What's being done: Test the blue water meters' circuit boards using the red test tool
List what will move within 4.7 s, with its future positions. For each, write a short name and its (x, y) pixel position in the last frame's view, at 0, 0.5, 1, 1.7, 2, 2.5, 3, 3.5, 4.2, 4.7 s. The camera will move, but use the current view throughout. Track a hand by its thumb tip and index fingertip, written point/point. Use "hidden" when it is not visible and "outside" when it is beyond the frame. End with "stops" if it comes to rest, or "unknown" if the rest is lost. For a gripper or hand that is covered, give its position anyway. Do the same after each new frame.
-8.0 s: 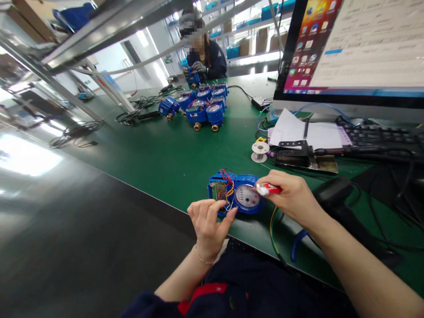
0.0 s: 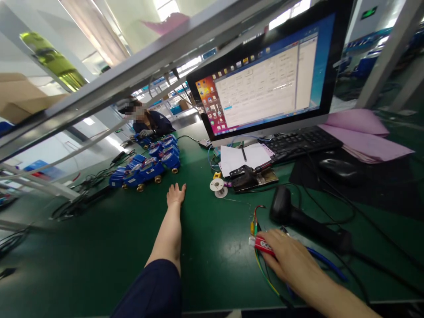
red handheld test tool: (262, 245) (232, 209) (263, 195) stops
right hand: (268, 248)/(257, 240) (241, 209)/(236, 208) (245, 198)/(243, 200) (216, 183)/(217, 187) (218, 185)/(216, 185) (218, 196)/(214, 194) (230, 233)/(226, 224) (234, 236)/(231, 222) stops

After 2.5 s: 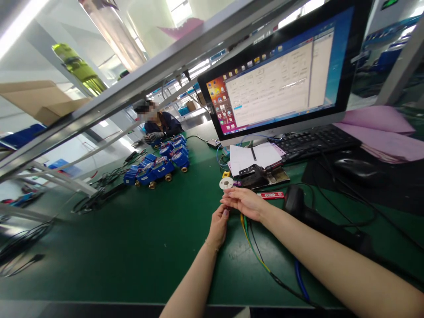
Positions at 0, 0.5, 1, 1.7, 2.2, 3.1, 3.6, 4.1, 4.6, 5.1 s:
left hand: (226, 207)/(231, 205) (203, 188)/(209, 193) (215, 183)/(218, 185) (219, 188)/(227, 186) (222, 185)/(226, 185) (222, 182)/(223, 178) (223, 181)/(223, 182) (220, 189)/(222, 185) (222, 185)/(224, 186) (225, 182)/(223, 184)
right hand: (229, 194)/(224, 191) (240, 231)/(236, 222) (244, 234)/(241, 221) stops

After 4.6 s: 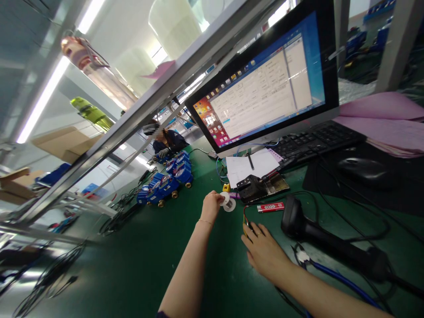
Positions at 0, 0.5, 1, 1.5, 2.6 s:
left hand: (222, 200)/(224, 200) (224, 197)/(222, 198) (226, 197)/(224, 195) (230, 197)/(230, 197) (221, 202)/(217, 195)

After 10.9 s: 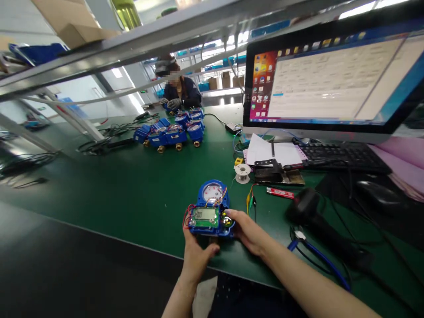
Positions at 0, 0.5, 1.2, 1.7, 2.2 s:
blue water meter: (211, 212) (213, 211) (210, 209) (221, 211) (229, 217)
left hand: (215, 241)/(188, 216) (218, 234)/(194, 201) (189, 224)/(195, 196) (189, 200)/(187, 182) (222, 228)/(226, 225)
right hand: (225, 211)/(218, 217) (241, 225)/(235, 212) (235, 212)/(233, 189) (224, 224)/(234, 199) (236, 237)/(243, 210)

